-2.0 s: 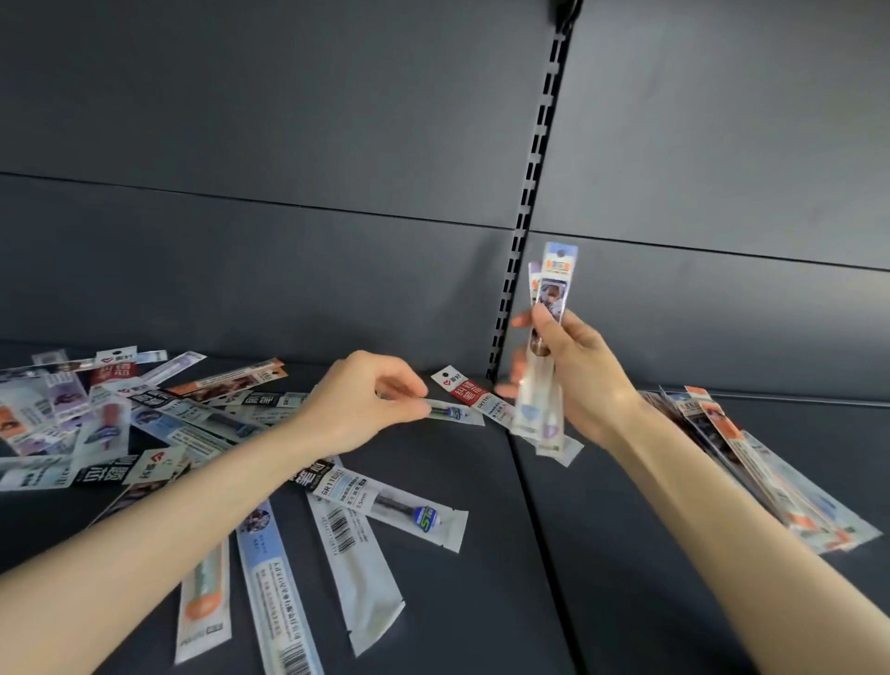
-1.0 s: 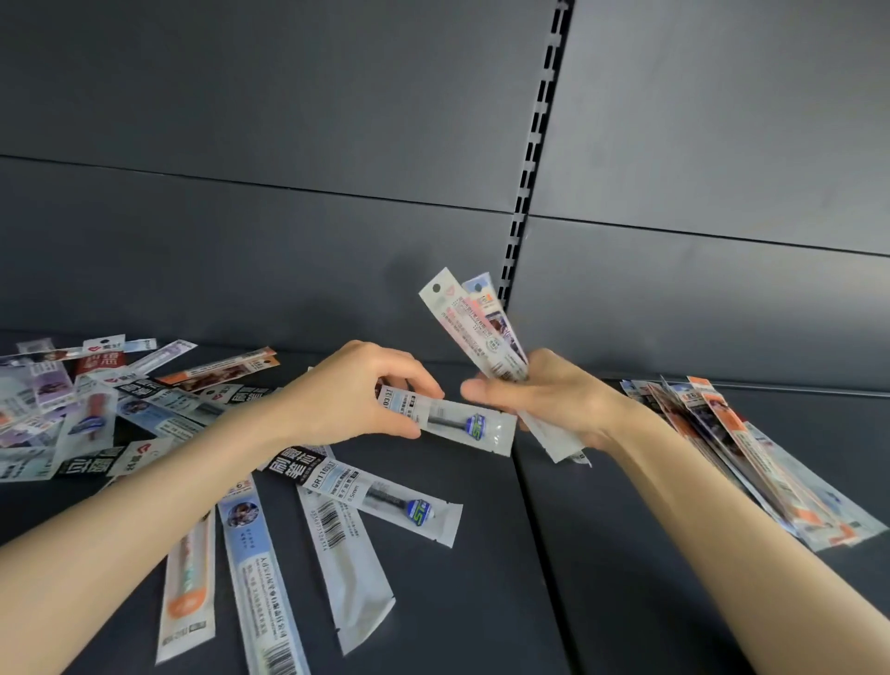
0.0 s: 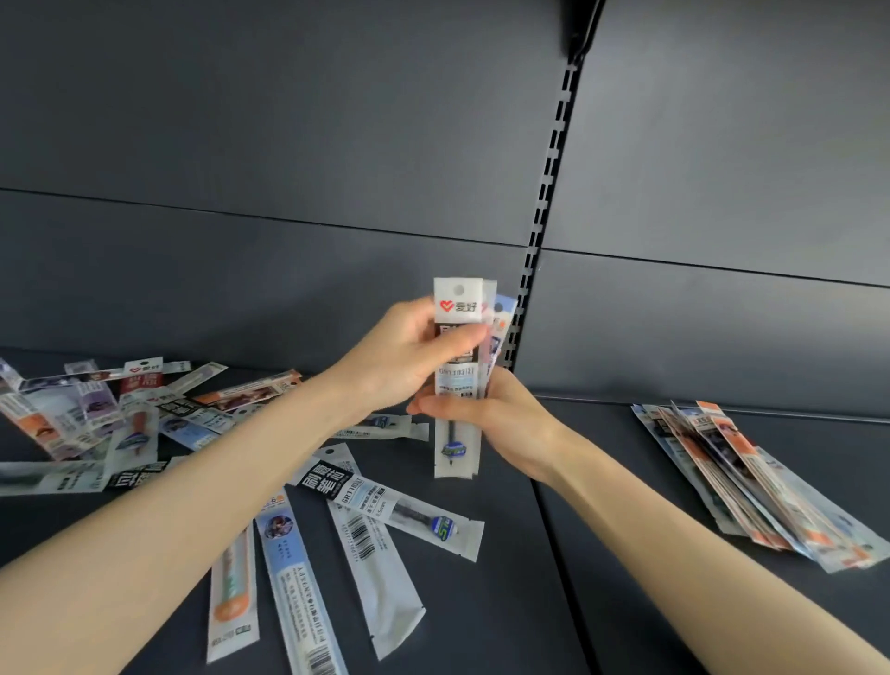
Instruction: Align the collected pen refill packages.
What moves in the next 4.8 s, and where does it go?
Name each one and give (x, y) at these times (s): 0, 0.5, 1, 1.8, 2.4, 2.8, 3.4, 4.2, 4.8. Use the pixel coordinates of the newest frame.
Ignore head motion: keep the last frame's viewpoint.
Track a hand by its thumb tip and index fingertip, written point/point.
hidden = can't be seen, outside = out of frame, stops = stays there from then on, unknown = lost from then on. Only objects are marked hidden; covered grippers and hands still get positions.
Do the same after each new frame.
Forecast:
bundle of pen refill packages: (466, 376) (425, 362) (272, 343) (199, 340) (181, 358) (159, 358) (147, 347) (73, 353) (360, 513)
red-label refill package: (467, 355) (436, 340) (268, 327) hidden hidden hidden hidden hidden hidden
black-label refill package: (458, 376) (414, 365) (263, 343) (191, 340) hidden hidden hidden hidden hidden
black-label refill package: (210, 419) (210, 419) (210, 419) (166, 396) (179, 356) (155, 356) (144, 344) hidden hidden
red-label refill package: (136, 415) (136, 415) (136, 415) (136, 415) (123, 421) (154, 428) (128, 334) (84, 354) (364, 510)
left hand: (486, 322)/(495, 316) (325, 371)/(337, 364) (143, 435)/(187, 392) (131, 355)/(137, 354) (79, 432)/(144, 394) (92, 368)/(112, 376) (84, 295)/(98, 280) (105, 304)/(112, 312) (255, 531)/(272, 521)
right hand: (420, 406)/(413, 387) (376, 361)/(385, 389) (225, 338)/(237, 370) (145, 355)/(166, 375) (138, 375)/(137, 369) (94, 380)/(118, 388) (75, 396)/(87, 360) (32, 388)/(15, 386) (291, 506)/(310, 539)

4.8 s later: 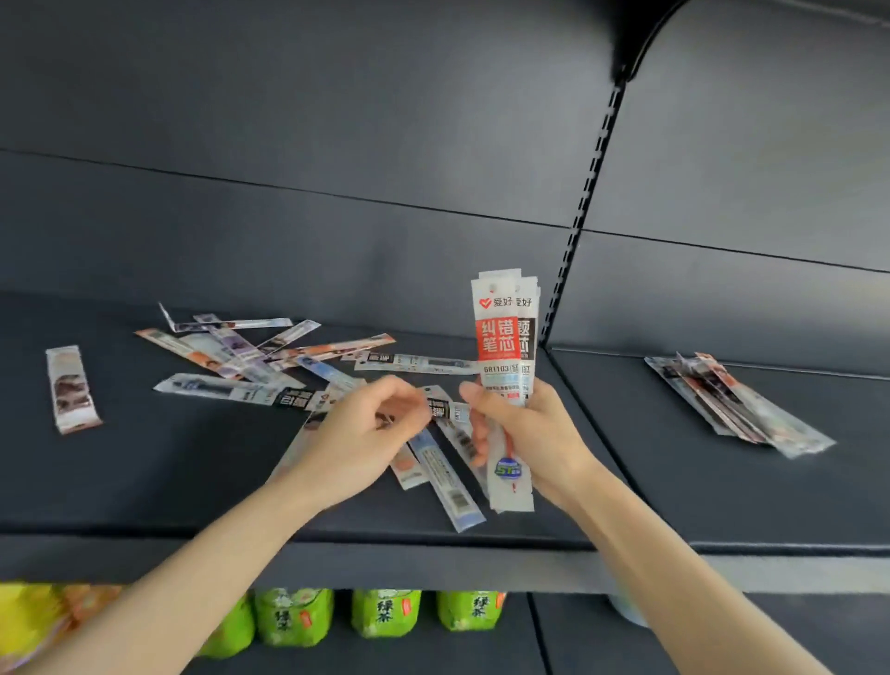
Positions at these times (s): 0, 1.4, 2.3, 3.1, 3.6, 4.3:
bundle of pen refill packages: (508, 390) (506, 411) (531, 406) (515, 372) (526, 373) (506, 379)
red-label refill package: (503, 392) (506, 414) (531, 407) (517, 374) (529, 374) (508, 383)
black-label refill package: (452, 412) (461, 403) (500, 386) hidden hidden hidden
orange cartoon refill package: (400, 459) (409, 429) (421, 430) (445, 325) (406, 332) (456, 359)
blue cartoon refill package: (442, 476) (414, 458) (398, 453) (423, 391) (407, 353) (465, 403)
white barcode refill package: (466, 448) (406, 473) (412, 450) (459, 357) (508, 335) hidden
left hand: (432, 406)/(437, 403) (442, 442)/(409, 413) (445, 442)/(416, 432) (454, 378)/(438, 387) (410, 340)/(431, 375) (452, 381)/(464, 381)
right hand: (459, 388)/(477, 406) (476, 444)/(476, 423) (487, 411)/(487, 406) (467, 364)/(475, 361) (487, 351)/(492, 364) (459, 385)/(451, 368)

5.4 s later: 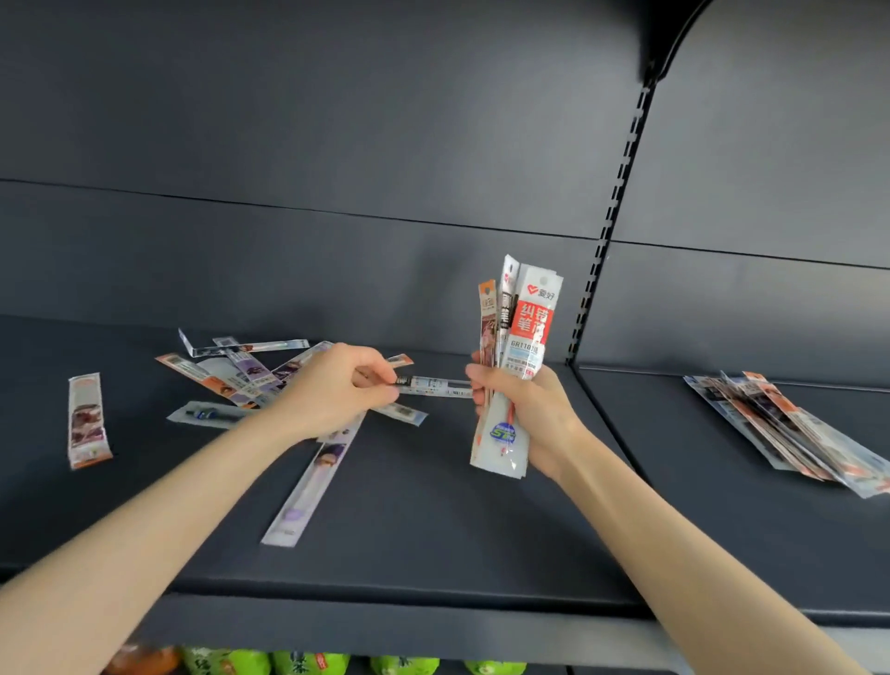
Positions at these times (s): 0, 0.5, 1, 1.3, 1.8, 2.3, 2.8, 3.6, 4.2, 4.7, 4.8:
bundle of pen refill packages: (516, 369) (456, 333) (452, 325) (441, 310) (421, 322) (449, 325) (434, 354) (415, 315) (412, 332) stops
red-label refill package: (519, 370) (459, 336) (455, 327) (442, 311) (425, 322) (453, 325) (437, 354) (417, 317) (414, 332) (424, 334) (421, 335)
black-label refill package: (431, 385) (386, 356) (356, 290) (358, 273) hidden hidden hidden hidden hidden hidden hidden
blue cartoon refill package: (382, 406) (382, 406) (382, 406) (382, 406) (382, 406) (382, 406) (372, 380) (347, 310) (361, 316) (367, 326) (372, 324)
orange cartoon refill packages: (356, 369) (356, 369) (356, 369) (356, 369) (356, 369) (356, 369) (378, 375) (368, 336) (364, 345) (358, 356) (365, 364)
left hand: (399, 390)/(399, 383) (403, 371)/(409, 369) (401, 296)/(394, 284) (401, 266)/(407, 259) (442, 296)/(444, 285) (371, 368)/(373, 347) (359, 392)/(363, 363) (355, 318)/(354, 284) (362, 305)/(375, 300) (360, 310)/(374, 298) (367, 316)/(379, 302)
right hand: (465, 372)/(471, 362) (415, 346)/(420, 344) (417, 351)/(417, 338) (399, 326)/(401, 302) (383, 349)/(388, 318) (407, 342)/(417, 337) (387, 368)/(392, 360) (376, 344)/(382, 328) (363, 354)/(369, 335) (372, 354)/(375, 331) (370, 355)/(375, 329)

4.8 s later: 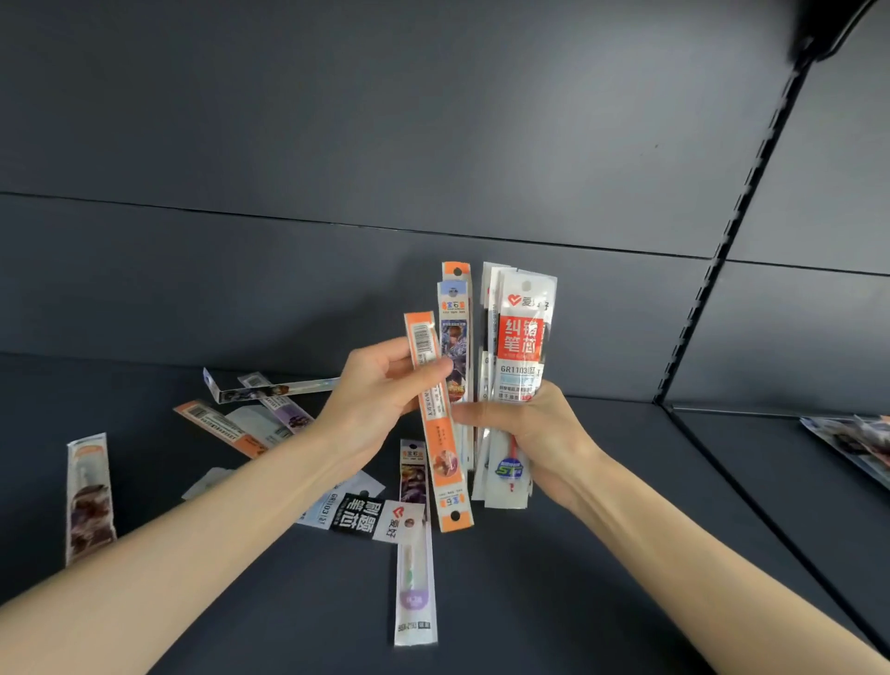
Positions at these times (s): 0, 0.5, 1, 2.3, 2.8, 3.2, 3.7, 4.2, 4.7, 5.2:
bundle of pen refill packages: (513, 387) (520, 388) (513, 388) (527, 369) (506, 399) (521, 399) (513, 430) (528, 433) (518, 441) (506, 419)
red-label refill package: (517, 388) (524, 390) (517, 390) (535, 371) (508, 402) (520, 403) (516, 434) (528, 436) (520, 445) hidden
orange cartoon refill packages: (438, 420) (438, 416) (440, 410) (491, 365) hidden hidden hidden hidden hidden hidden
black-label refill package: (313, 505) (313, 505) (313, 505) (313, 505) (313, 505) (315, 511) (317, 517) (457, 438) (474, 443) (502, 426)
left hand: (447, 364)/(459, 345) (446, 359)/(456, 345) (447, 354)/(456, 337) (543, 349)/(521, 307) (546, 365)/(546, 352) (423, 541)/(439, 456) (406, 525)/(401, 500) (467, 341)/(447, 342) (482, 332)/(458, 335) (555, 384)/(544, 360)
right hand: (453, 416)/(454, 378) (465, 399)/(454, 371) (455, 406)/(448, 375) (468, 403)/(465, 376) (446, 436)/(447, 401) (458, 425)/(485, 425) (456, 466)/(459, 464) (501, 406)/(469, 443) (481, 417)/(446, 406) (454, 469)/(454, 415)

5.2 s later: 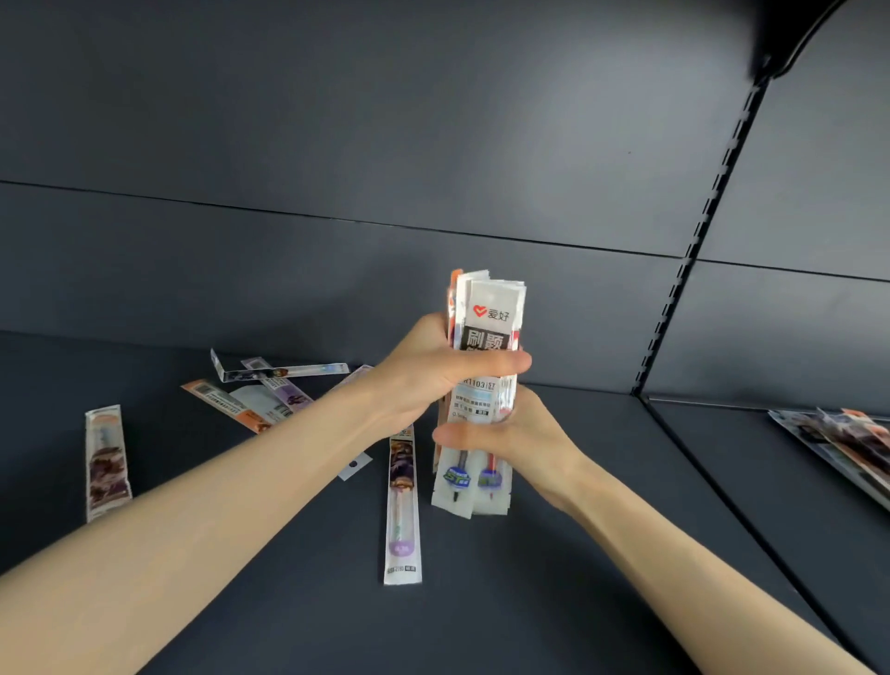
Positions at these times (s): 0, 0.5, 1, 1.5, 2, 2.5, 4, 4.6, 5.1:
bundle of pen refill packages: (481, 392) (501, 389) (491, 400) (379, 358) (326, 339) (324, 347) (414, 308) (412, 326) (386, 343)
black-label refill package: (476, 397) (490, 394) (484, 404) (374, 359) (306, 336) (302, 342) (406, 307) (401, 322) (377, 342)
purple cartoon refill package: (402, 501) (402, 501) (389, 487) (316, 369) hidden hidden hidden hidden hidden
small bunch of assorted refill packages: (264, 395) (264, 395) (264, 395) (264, 395) (283, 394) (272, 397) (309, 332) (277, 321) (289, 350)
left hand: (524, 361)/(517, 342) (504, 382)/(502, 360) (397, 500)/(392, 451) (307, 409)/(322, 401) (250, 422)/(291, 349) (253, 412)/(237, 398) (306, 356)/(322, 385) (280, 328)/(293, 349) (301, 362)/(317, 357)
right hand: (433, 435)/(435, 389) (449, 430)/(450, 401) (439, 436)/(446, 416) (315, 385)/(317, 371) (282, 356)/(293, 344) (287, 363)/(294, 354) (345, 309)/(336, 295) (361, 330)/(379, 325) (327, 349)/(337, 343)

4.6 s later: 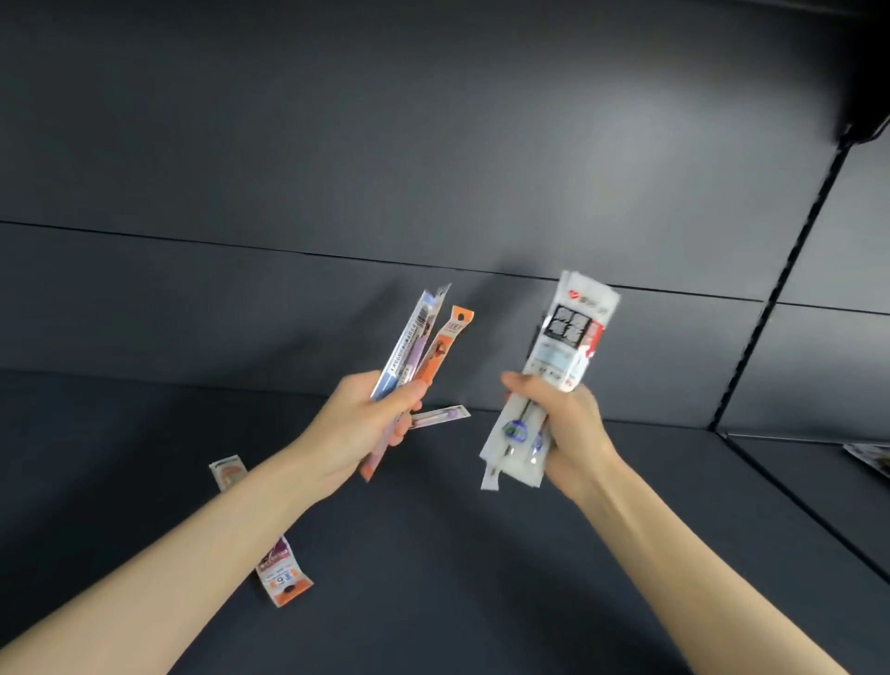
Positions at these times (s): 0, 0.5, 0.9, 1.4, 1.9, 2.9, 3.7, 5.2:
bundle of pen refill packages: (552, 379) (527, 395) (531, 394) (583, 373) (497, 385) (503, 411) (375, 403) (209, 389)
black-label refill package: (547, 376) (524, 395) (526, 390) (577, 371) (485, 387) (496, 409) (363, 408) (205, 389)
small bunch of assorted refill packages: (410, 373) (431, 403) (443, 400) (412, 382) (418, 394) hidden hidden hidden
purple cartoon refill package: (424, 419) (424, 419) (424, 419) (424, 419) (424, 419) (404, 438) (318, 429) (229, 364)
orange cartoon refill package: (264, 536) (264, 536) (264, 536) (264, 536) (264, 536) (264, 536) (264, 536) (150, 419)
left hand: (420, 381)/(422, 399) (449, 415)/(456, 409) (467, 441)/(463, 411) (415, 390)/(421, 405) (434, 406)/(414, 360) (380, 457)/(388, 441) (273, 428)/(284, 433) (162, 356)/(202, 343)
right hand: (499, 381)/(517, 377) (471, 402)/(471, 394) (475, 402)/(464, 383) (525, 371)/(542, 371) (450, 425)/(448, 387) (451, 426)/(460, 406) (318, 456)/(338, 415) (166, 420)/(179, 382)

